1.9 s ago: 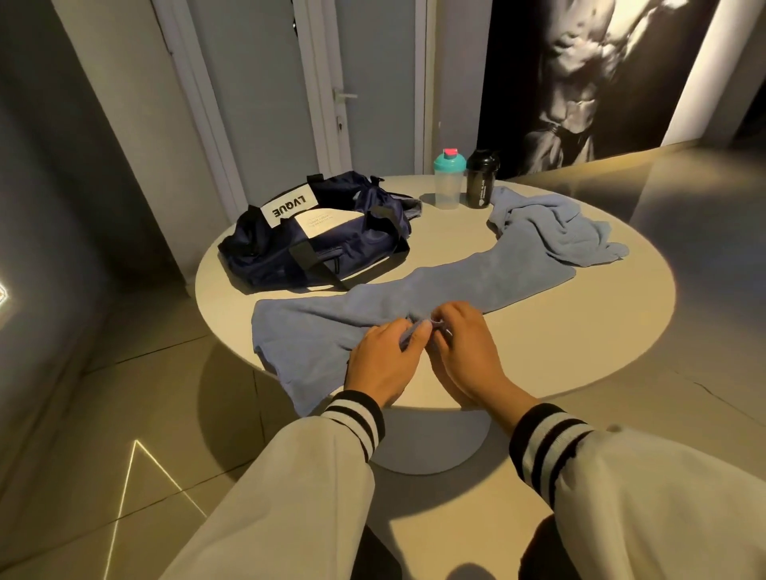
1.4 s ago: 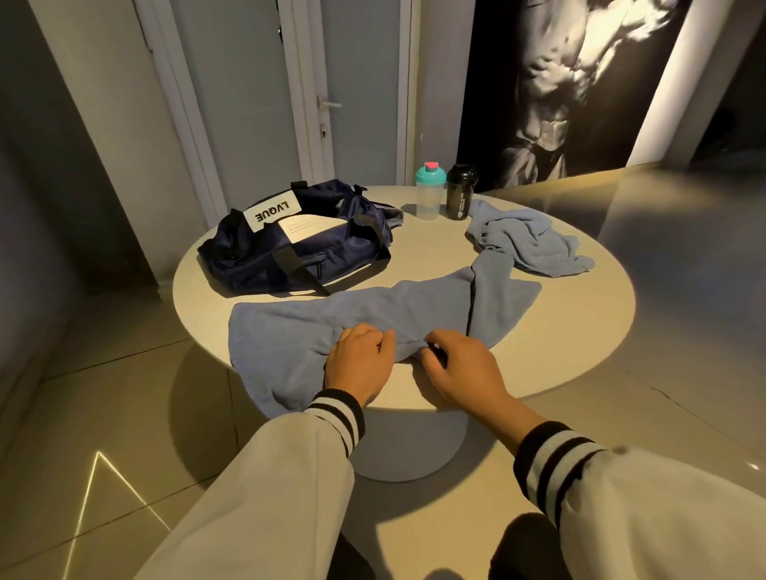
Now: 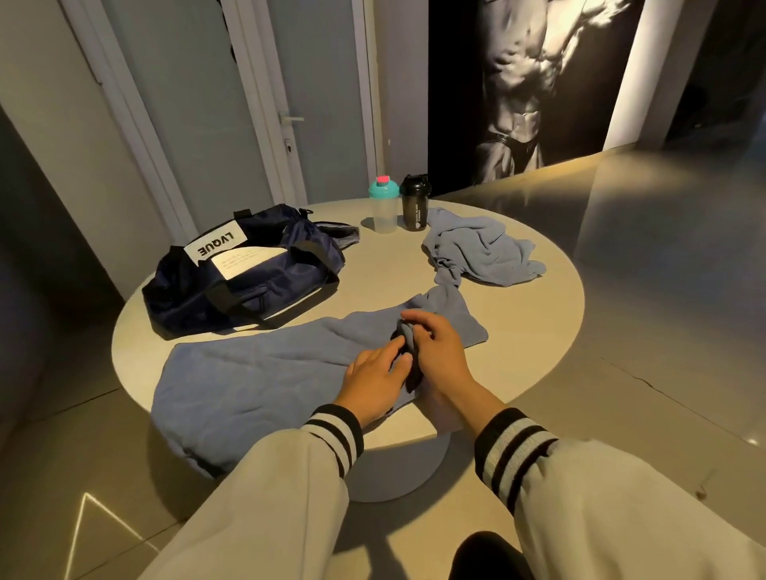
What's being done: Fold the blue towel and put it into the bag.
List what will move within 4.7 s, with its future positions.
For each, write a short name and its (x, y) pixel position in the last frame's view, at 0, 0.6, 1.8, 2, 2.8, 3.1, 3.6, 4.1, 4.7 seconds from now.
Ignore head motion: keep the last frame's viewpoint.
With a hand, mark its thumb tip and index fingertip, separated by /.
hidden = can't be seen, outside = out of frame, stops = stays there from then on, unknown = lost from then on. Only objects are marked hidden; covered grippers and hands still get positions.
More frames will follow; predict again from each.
blue towel with printed lettering: (317, 365) (318, 360) (348, 361) (348, 361) (305, 382) (340, 364) (376, 351) (367, 360) (362, 367)
left hand: (404, 353)/(401, 334) (414, 380)/(411, 365) (487, 356)/(492, 363) (474, 373)/(467, 354) (255, 388)/(251, 370) (309, 370)/(308, 358) (311, 354)/(325, 353) (300, 398)/(313, 377) (284, 397)/(282, 362)
right hand: (418, 326)/(403, 317) (439, 340)/(450, 326) (517, 334)/(514, 307) (502, 329)/(497, 305) (352, 394)/(345, 381) (390, 366)/(382, 342) (384, 363)/(388, 344) (387, 389)/(386, 370) (398, 406)/(383, 386)

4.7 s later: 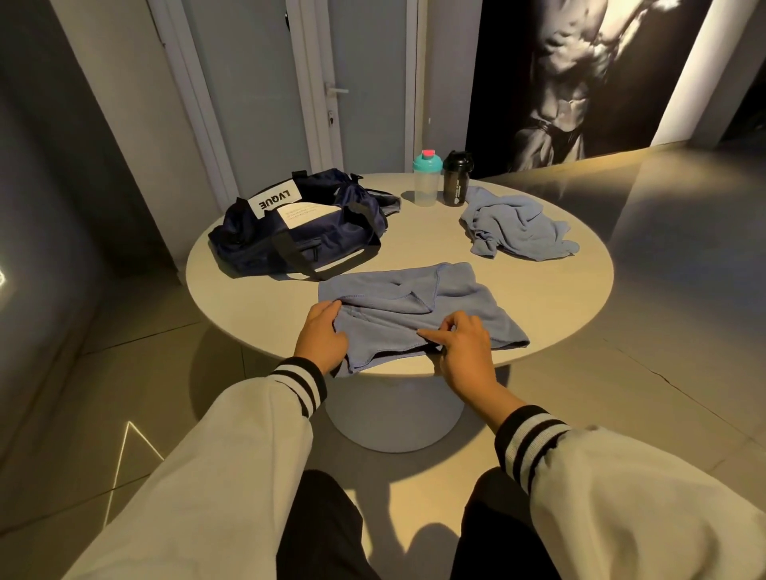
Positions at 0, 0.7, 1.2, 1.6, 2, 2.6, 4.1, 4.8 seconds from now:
blue towel with printed lettering: (407, 311) (408, 313) (396, 322) (412, 322) (399, 329) (415, 305) (391, 303) (406, 306)
left hand: (339, 329)/(337, 301) (392, 311)/(400, 306) (348, 290)/(341, 277) (348, 286)/(339, 270) (343, 288)/(335, 274) (342, 319)/(340, 309) (434, 345)/(438, 338) (469, 322)/(461, 341)
right hand: (435, 347)/(424, 328) (422, 291)/(420, 294) (419, 285)/(420, 277) (379, 285)/(379, 273) (370, 283)/(379, 265) (351, 319)/(352, 310) (459, 324)/(464, 329) (496, 336)/(495, 327)

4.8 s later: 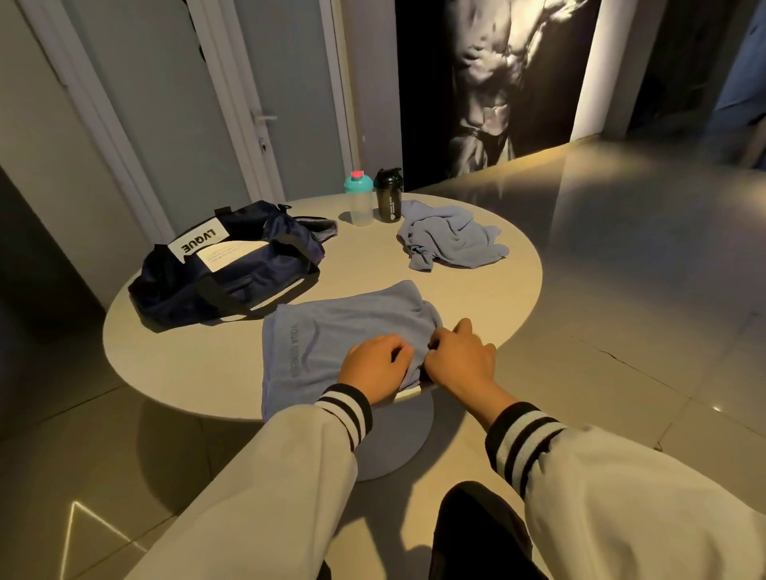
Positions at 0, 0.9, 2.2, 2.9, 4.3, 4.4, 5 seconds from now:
blue towel with printed lettering: (341, 338) (343, 316) (346, 332) (349, 351) (298, 360) (299, 361) (293, 359)
left hand: (406, 345)/(401, 366) (405, 291)/(410, 288) (412, 311)/(409, 295) (346, 315)/(358, 314) (304, 429)/(296, 414) (294, 441)/(291, 421) (270, 390)/(267, 380)
right hand: (435, 354)/(433, 344) (425, 319)/(428, 305) (432, 331)/(438, 330) (390, 332)/(378, 312) (311, 409)/(301, 399) (314, 412)/(305, 406) (328, 381)/(319, 375)

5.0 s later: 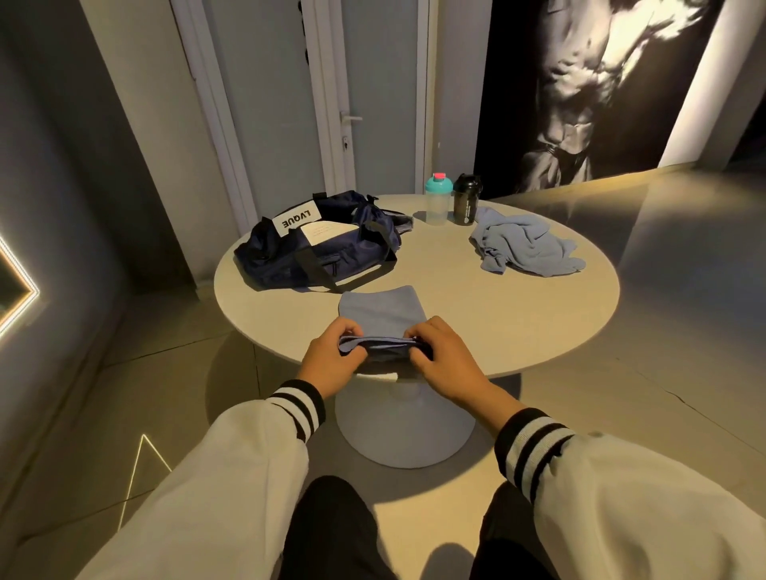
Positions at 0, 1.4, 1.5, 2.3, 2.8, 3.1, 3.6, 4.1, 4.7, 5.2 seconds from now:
blue towel with printed lettering: (383, 323) (381, 313) (381, 311) (379, 310) (381, 299) (382, 235) (320, 199) (334, 220) (344, 207) (345, 216)
left hand: (360, 347)/(360, 337) (364, 307)/(366, 296) (378, 320)/(373, 304) (366, 295)/(348, 284) (381, 296)/(375, 284) (392, 251)/(388, 233) (320, 186)/(321, 187) (336, 210)/(340, 211) (352, 222)/(351, 212) (354, 226)/(353, 223)
right hand: (411, 347)/(404, 341) (407, 298)/(408, 282) (406, 297)/(409, 281) (398, 309)/(393, 302) (399, 293)/(394, 297) (401, 251)/(398, 245) (351, 199)/(349, 197) (351, 214)/(358, 223) (359, 206)/(354, 200) (364, 206)/(361, 209)

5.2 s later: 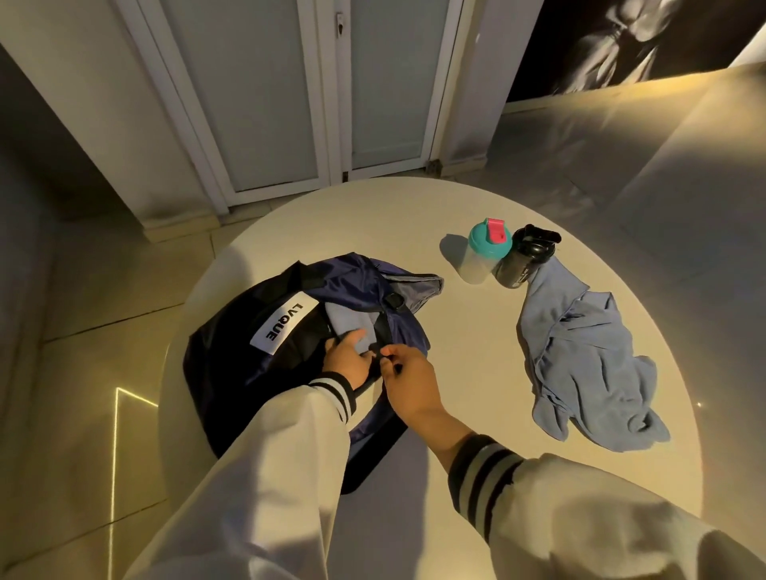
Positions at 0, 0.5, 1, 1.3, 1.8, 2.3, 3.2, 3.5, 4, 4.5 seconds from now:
blue towel: (586, 361) (586, 361) (580, 356) (603, 363) (520, 416) (486, 504) (520, 519) (532, 523) (522, 524) (498, 529)
left hand: (366, 351)/(363, 331) (496, 381)/(513, 379) (563, 408)/(567, 390) (579, 387)/(582, 390) (474, 458)/(480, 448) outside outside outside outside outside
right hand: (387, 358)/(381, 350) (526, 390)/(515, 379) (588, 424)/(576, 408) (623, 424)/(605, 412) (508, 487)/(506, 461) outside outside outside outside outside

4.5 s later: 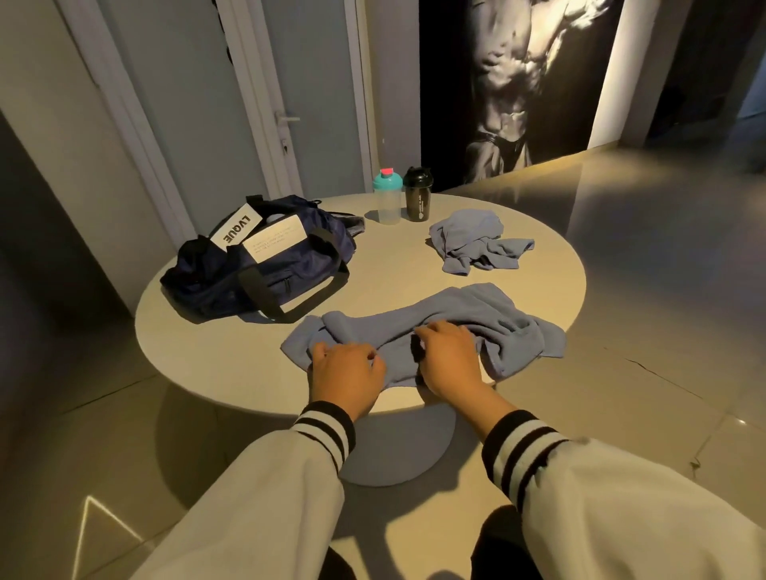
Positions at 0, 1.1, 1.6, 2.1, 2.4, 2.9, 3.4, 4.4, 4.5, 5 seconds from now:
blue towel: (431, 335) (418, 344) (408, 335) (389, 335) (381, 340) (377, 348) (384, 347) (398, 339) (397, 338) (380, 352)
left hand: (370, 352)/(369, 364) (335, 405)/(313, 412) (315, 358)/(307, 338) (334, 354)/(331, 333) (399, 354)/(405, 332) (477, 341)/(484, 322) (539, 343)/(525, 343) (534, 304)/(525, 293) (513, 288)/(519, 292) (350, 325)/(350, 334)
right hand: (424, 349)/(415, 332) (351, 356)/(363, 339) (334, 346)/(337, 329) (364, 351)/(355, 348) (413, 352)/(406, 346) (508, 335)/(509, 326) (563, 321)/(566, 303) (570, 306)/(576, 270) (556, 308)/(558, 268) (417, 350)/(409, 351)

